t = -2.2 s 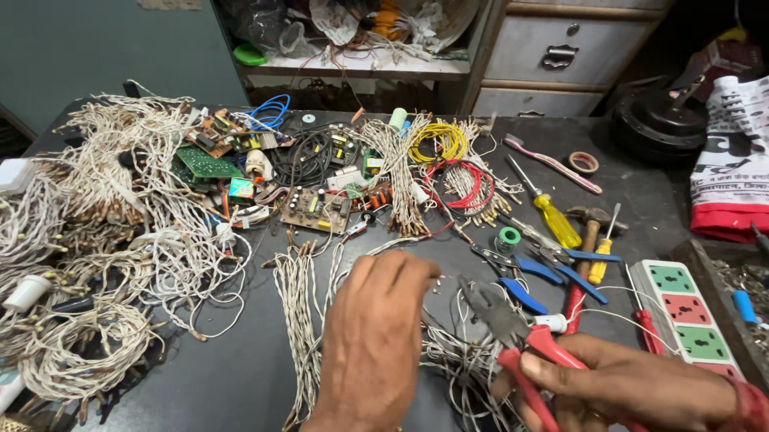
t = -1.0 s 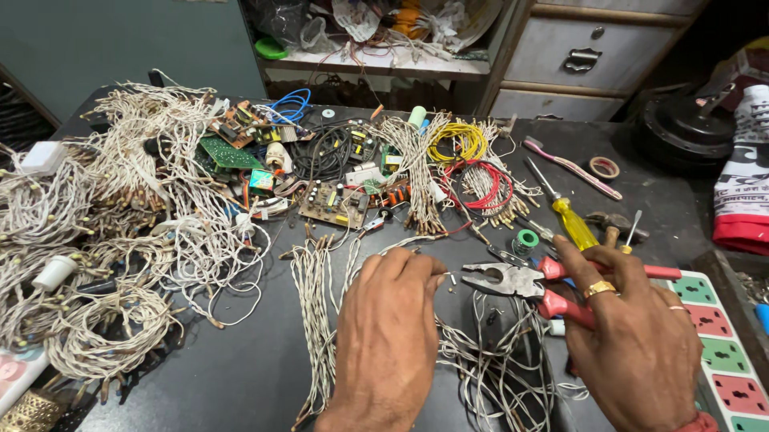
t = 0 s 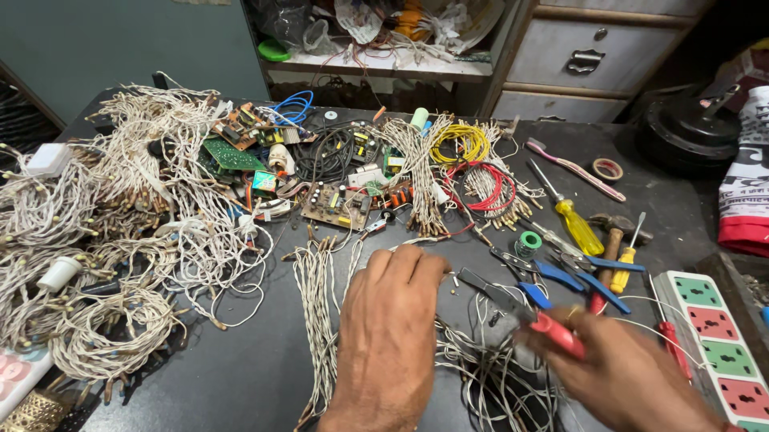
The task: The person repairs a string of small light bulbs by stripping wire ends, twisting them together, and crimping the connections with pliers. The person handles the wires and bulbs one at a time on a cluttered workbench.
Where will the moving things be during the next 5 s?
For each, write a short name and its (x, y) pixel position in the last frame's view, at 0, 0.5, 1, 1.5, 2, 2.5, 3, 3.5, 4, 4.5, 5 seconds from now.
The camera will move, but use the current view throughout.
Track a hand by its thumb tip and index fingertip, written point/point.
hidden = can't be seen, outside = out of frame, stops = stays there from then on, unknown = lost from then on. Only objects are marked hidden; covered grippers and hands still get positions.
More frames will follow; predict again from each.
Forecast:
red-handled combination pliers: (531, 316) (540, 321) (551, 294) (540, 292) (534, 309) (545, 309) (552, 289) (546, 293) (531, 354) (636, 288) (611, 198)
white light-string wire: (449, 274) (438, 258) (444, 268) (449, 273) (448, 275) (446, 272) (451, 276) (456, 278) (461, 284) (439, 279) (445, 293)
left hand: (426, 296)/(441, 269) (425, 267)/(428, 255) (432, 277)/(430, 271) (437, 279)/(437, 272) (436, 281)/(439, 274) (436, 278)/(437, 269) (442, 283)/(443, 274) (444, 284)/(444, 278) (430, 304)/(453, 272) (427, 285)/(428, 267) (435, 300)/(430, 288)
right hand: (524, 350)/(532, 328) (528, 343)/(517, 346) (569, 334)/(559, 256) (558, 328)/(551, 255) (546, 334)/(543, 294) (539, 332)/(542, 291) (570, 325)/(562, 249) (565, 322)/(557, 261) (516, 381)/(535, 389) (606, 284)/(613, 322) (592, 222)/(630, 205)

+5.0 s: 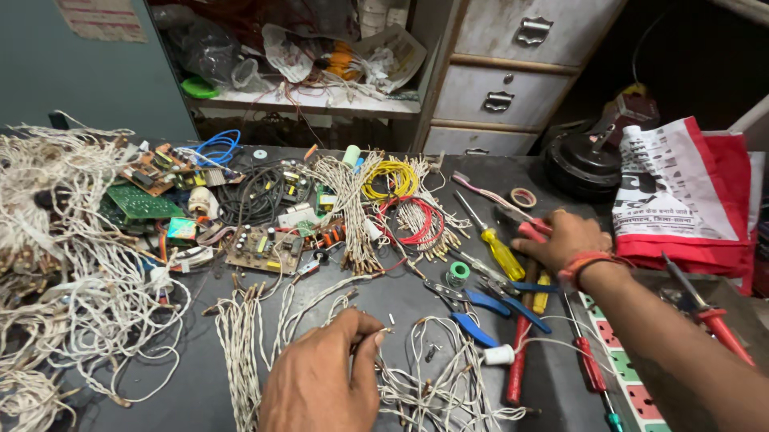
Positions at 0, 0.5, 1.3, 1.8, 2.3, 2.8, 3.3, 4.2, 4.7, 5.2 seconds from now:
blue-handled wire cutters: (514, 295) (505, 295) (531, 321) (483, 350) (458, 365) (449, 366) (446, 362) (442, 357) (447, 368) (489, 300)
white light-string wire: (384, 331) (392, 328) (390, 321) (389, 319) (392, 321) (399, 330) (402, 331) (402, 334) (400, 334) (394, 330)
left hand: (375, 339)/(370, 327) (388, 338)/(382, 325) (382, 334)/(376, 322) (388, 320)/(376, 318) (390, 330)/(381, 321) (396, 340)/(389, 323) (401, 340)/(394, 324) (401, 345)/(394, 332) (397, 347)/(390, 337) (397, 338)/(385, 329)
right hand: (519, 245)/(548, 227) (510, 307)/(530, 283) (554, 294)/(515, 298) (506, 337)/(466, 352) (461, 366)/(452, 363) (454, 373)/(441, 364) (453, 388)/(444, 367) (455, 318)/(464, 372) (464, 334)/(464, 323) (500, 289)/(512, 307)

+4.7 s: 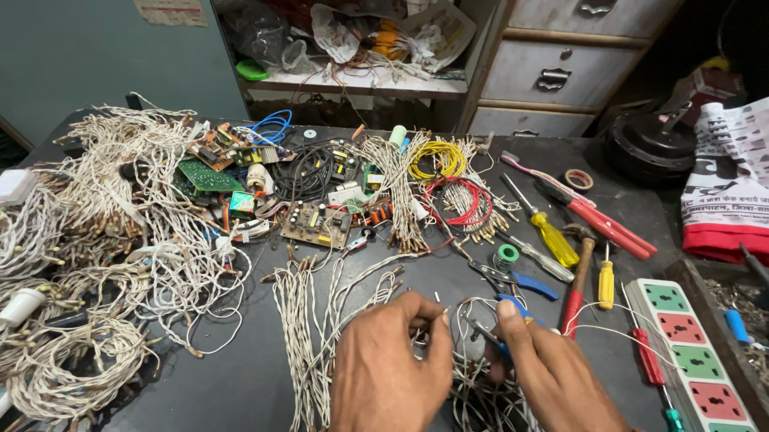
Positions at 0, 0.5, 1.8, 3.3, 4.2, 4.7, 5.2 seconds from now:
red-handled combination pliers: (586, 210) (586, 210) (584, 207) (513, 381) (513, 371) (525, 368) (521, 372)
blue-handled wire cutters: (499, 342) (537, 283) (541, 264) stops
left hand: (441, 324)/(433, 314) (440, 316)/(428, 306) (442, 320)/(433, 313) (434, 306)/(431, 295) (436, 310)/(434, 301) (447, 311)/(443, 298) (452, 316)/(442, 304)
right hand: (510, 316)/(509, 306) (547, 275)/(559, 295) (560, 221)/(596, 226) (502, 412)/(511, 393) (514, 406)/(521, 373) (521, 391)/(534, 365) (522, 391)/(535, 369)

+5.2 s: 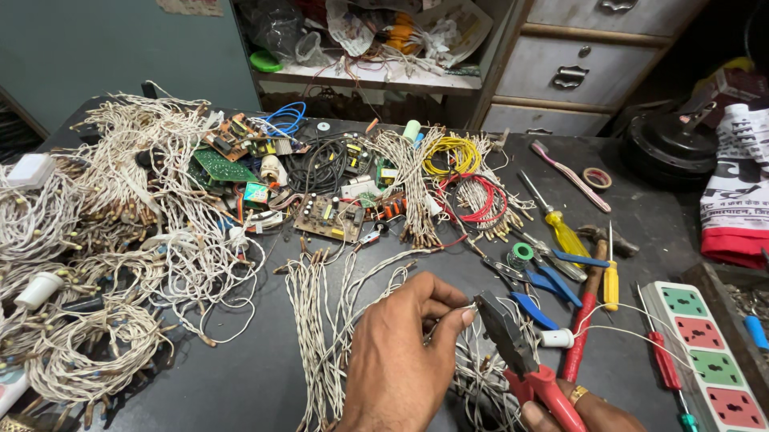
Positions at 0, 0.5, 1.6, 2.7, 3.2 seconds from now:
red-handled combination pliers: (529, 372) (532, 369) (527, 369) (606, 216) (617, 220)
white light-string wire: (467, 307) (467, 305) (469, 300) (452, 302) (445, 303)
left hand: (465, 313)/(455, 301) (465, 311)/(452, 299) (473, 306)/(458, 299) (453, 309)/(439, 303) (447, 311)/(437, 303)
right hand: (529, 392)/(542, 370) (533, 397)/(542, 373) (522, 393)/(546, 364) (600, 195)/(626, 193) (603, 278)/(614, 272)

